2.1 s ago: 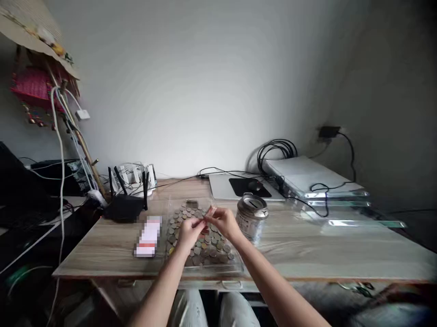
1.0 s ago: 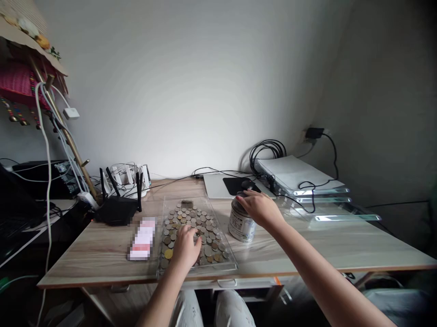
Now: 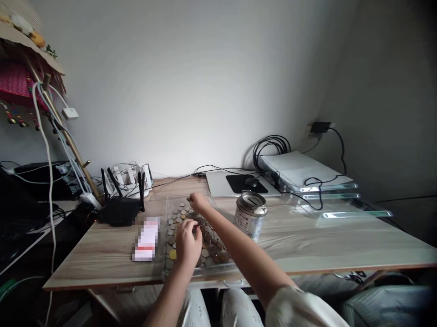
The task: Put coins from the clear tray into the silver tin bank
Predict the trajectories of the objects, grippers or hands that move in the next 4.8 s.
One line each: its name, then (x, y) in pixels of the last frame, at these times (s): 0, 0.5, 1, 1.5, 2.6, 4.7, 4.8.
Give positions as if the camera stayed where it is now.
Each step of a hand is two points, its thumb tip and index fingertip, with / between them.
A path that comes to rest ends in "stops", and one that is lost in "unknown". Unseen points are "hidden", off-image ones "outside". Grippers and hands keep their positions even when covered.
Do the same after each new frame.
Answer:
folded green banknote: (190, 200) (195, 219) (203, 226) (204, 220) (249, 186) hidden hidden
left hand: (196, 227)/(198, 222) (196, 226)/(197, 220) (200, 225)/(201, 227) (204, 230)/(204, 230) (201, 233)/(205, 235) (190, 266)/(192, 255) (190, 268)/(193, 255)
right hand: (189, 201)/(192, 203) (199, 217)/(197, 217) (202, 225)/(201, 223) (203, 223)/(205, 222) (256, 196)/(252, 188) (205, 267)/(197, 265) (206, 268)/(199, 268)

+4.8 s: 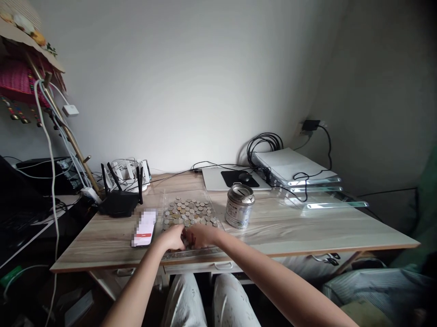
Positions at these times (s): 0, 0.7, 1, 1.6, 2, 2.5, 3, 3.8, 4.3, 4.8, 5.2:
left hand: (183, 249)/(187, 238) (188, 229)/(188, 228) (194, 218)/(193, 216) (198, 223)/(196, 215) (192, 217)/(195, 214) (192, 216)/(197, 214) (191, 216)/(197, 213) (189, 214)/(197, 213) (190, 215)/(197, 212) (184, 211)/(195, 208) (187, 212)/(199, 209)
right hand: (198, 248)/(191, 249) (201, 228)/(200, 227) (192, 214)/(192, 214) (247, 191)/(246, 188) (209, 208)/(208, 209) (228, 185)/(227, 183) (244, 188)/(242, 188) (224, 192)/(219, 193) (245, 186)/(244, 189) (193, 231)/(194, 230) (237, 184)/(237, 185)

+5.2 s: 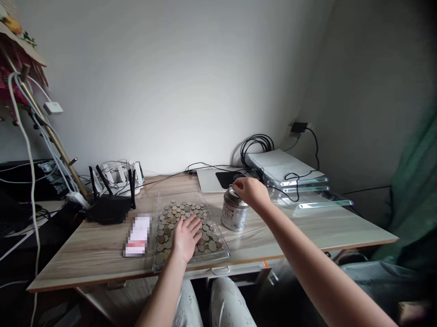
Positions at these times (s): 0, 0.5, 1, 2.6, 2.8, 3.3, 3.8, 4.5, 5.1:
handful of coins: hidden hidden hidden hidden hidden (165, 230) (169, 231) (175, 231) (178, 232)
left hand: (183, 218)/(195, 214) (197, 223)/(198, 220) (181, 239)/(181, 236) (171, 260)/(178, 260) (181, 253)/(182, 251) (168, 221)/(167, 223) (168, 225)/(170, 223) (175, 225)/(176, 219) (178, 225)/(180, 220)
right hand: (234, 187)/(233, 188) (209, 209)/(208, 209) (189, 250)/(183, 236) (220, 248)/(215, 252) (209, 239)/(204, 239) (189, 243)/(182, 240) (199, 253)/(192, 258) (208, 251)/(196, 250) (215, 247)/(212, 252)

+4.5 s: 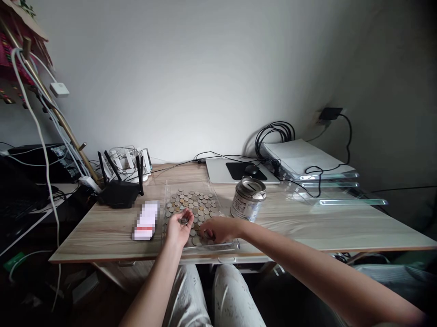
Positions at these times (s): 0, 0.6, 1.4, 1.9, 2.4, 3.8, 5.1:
handful of coins: (183, 221) (187, 221) (191, 221) (190, 225) (193, 223) (194, 226) hidden
left hand: (184, 215)/(185, 209) (187, 215)/(189, 210) (193, 216)/(195, 213) (194, 215)/(195, 214) (194, 219)/(197, 212) (197, 218)/(198, 212) (187, 211)/(193, 213)
right hand: (217, 243)/(205, 241) (225, 240)/(221, 244) (199, 207)/(195, 206) (250, 183)/(250, 182) (234, 189)/(231, 190) (200, 218)/(200, 217) (191, 222)/(190, 224)

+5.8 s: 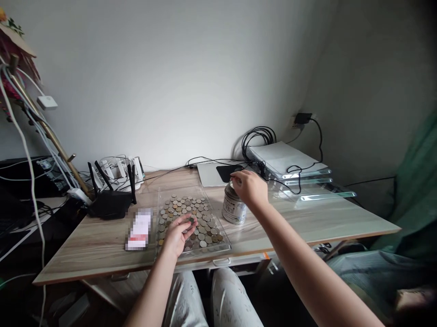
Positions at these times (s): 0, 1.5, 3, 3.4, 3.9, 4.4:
left hand: (191, 224)/(190, 215) (192, 222)/(192, 215) (189, 219)/(191, 216) (186, 219)/(193, 217) (183, 216)/(191, 216) (181, 214)/(190, 215)
right hand: (231, 184)/(228, 182) (198, 216)/(195, 216) (195, 228)/(194, 226) (235, 181)/(235, 179) (225, 189)/(222, 189) (207, 207)/(205, 207)

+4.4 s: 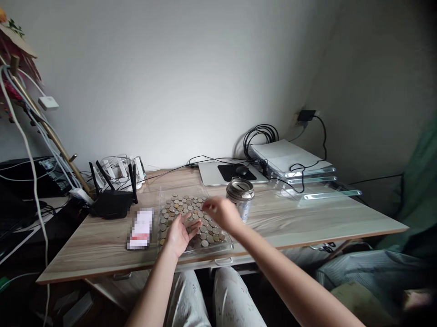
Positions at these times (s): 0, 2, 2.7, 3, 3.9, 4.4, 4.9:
left hand: (183, 213)/(192, 214) (191, 223)/(185, 208) (184, 238)/(186, 230) (188, 247)/(188, 244) (193, 248)/(195, 244) (198, 235)/(199, 234) unknown
right hand: (209, 206)/(208, 206) (191, 228)/(188, 214) (202, 248)/(196, 246) (214, 244)/(208, 241) (224, 239)/(218, 244) (220, 235)/(219, 236) (194, 218)/(197, 222)

